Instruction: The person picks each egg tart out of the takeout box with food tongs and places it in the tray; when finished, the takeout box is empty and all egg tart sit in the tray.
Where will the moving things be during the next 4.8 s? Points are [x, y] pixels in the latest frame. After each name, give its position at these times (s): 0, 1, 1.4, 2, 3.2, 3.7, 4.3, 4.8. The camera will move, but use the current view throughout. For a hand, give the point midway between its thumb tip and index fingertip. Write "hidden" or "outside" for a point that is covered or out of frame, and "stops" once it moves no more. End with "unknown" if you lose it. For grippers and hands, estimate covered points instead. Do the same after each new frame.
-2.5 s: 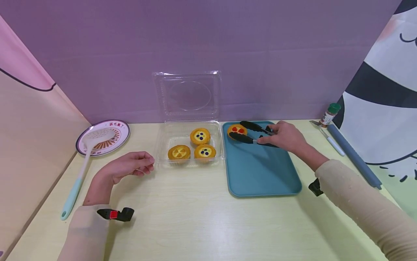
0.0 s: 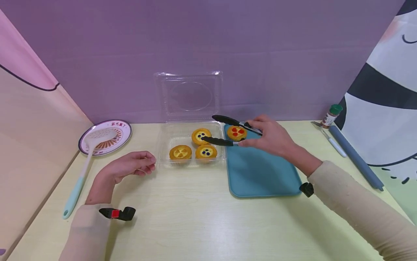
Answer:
black-tipped food tongs: [237, 133] [217, 140] [212, 142] [204, 140] [193, 146] [193, 145] [194, 141] [197, 140]
egg tart with yellow topping: [180, 153] [180, 153] [180, 153] [176, 146] [176, 147] [175, 146] [176, 141] [178, 139]
right hand: [237, 133] [215, 138] [207, 140] [201, 138] [191, 144] [190, 144] [192, 140] [195, 138]

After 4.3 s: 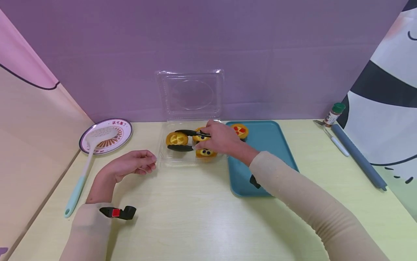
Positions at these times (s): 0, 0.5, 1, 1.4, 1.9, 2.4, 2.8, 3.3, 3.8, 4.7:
black-tipped food tongs: [195, 141] [198, 139] [210, 134] [224, 129] [242, 125] [259, 123] [271, 124] [279, 128] [280, 134] [279, 134]
egg tart with yellow topping: [177, 140] [179, 138] [190, 131] [204, 125] [220, 119] [236, 116] [248, 117] [259, 122] [261, 129] [262, 130]
right hand: [193, 139] [196, 137] [209, 132] [224, 128] [241, 124] [258, 122] [268, 123] [275, 128] [277, 134] [277, 134]

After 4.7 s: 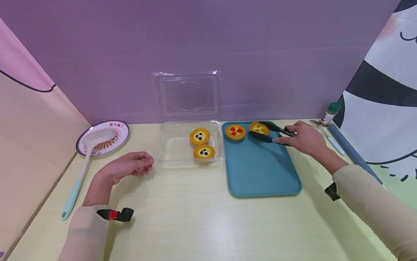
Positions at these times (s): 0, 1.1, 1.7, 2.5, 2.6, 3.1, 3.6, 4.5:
black-tipped food tongs: [276, 134] [275, 136] [275, 135] [273, 128] [270, 126] [243, 129] [221, 135] [216, 136]
right hand: [274, 134] [272, 136] [274, 135] [272, 127] [269, 126] [243, 128] [219, 132] [213, 136]

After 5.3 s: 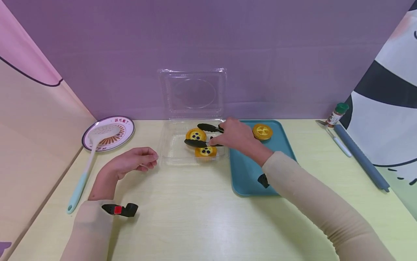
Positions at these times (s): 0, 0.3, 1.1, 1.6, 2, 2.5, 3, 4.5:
black-tipped food tongs: [212, 137] [213, 137] [209, 137] [208, 137] [210, 136] [215, 134] [219, 134] [268, 138]
egg tart with blueberries: [196, 137] [196, 136] [194, 136] [192, 135] [193, 134] [198, 132] [200, 131] [242, 131]
right hand: [209, 135] [210, 138] [205, 137] [205, 136] [207, 134] [212, 133] [217, 132] [266, 138]

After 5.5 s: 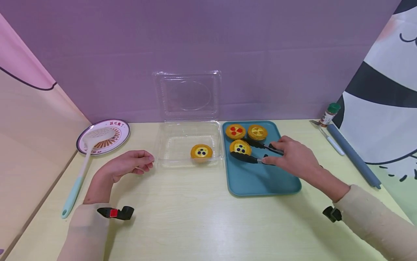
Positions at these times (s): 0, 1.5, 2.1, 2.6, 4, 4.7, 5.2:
black-tipped food tongs: [262, 154] [261, 155] [261, 155] [260, 154] [241, 134] [227, 139] [221, 137]
right hand: [260, 152] [259, 153] [259, 153] [258, 153] [239, 133] [222, 138] [216, 135]

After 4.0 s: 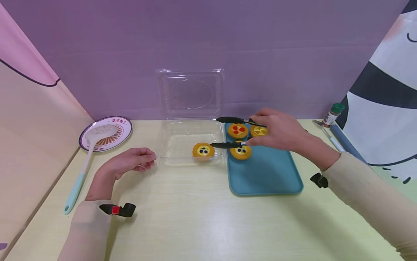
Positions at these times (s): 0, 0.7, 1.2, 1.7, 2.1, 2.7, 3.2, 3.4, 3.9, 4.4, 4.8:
black-tipped food tongs: [244, 133] [229, 138] [223, 136] [221, 136] [219, 140] [216, 143] [216, 143] [215, 142] [217, 140] [228, 135] [244, 131]
egg tart with blueberries: [203, 151] [203, 151] [200, 146] [197, 143] [197, 143] [197, 143] [197, 143] [196, 142] [197, 139] [207, 132] [221, 126]
right hand: [241, 132] [224, 137] [219, 134] [218, 134] [215, 138] [212, 141] [211, 141] [211, 140] [213, 138] [226, 133] [243, 129]

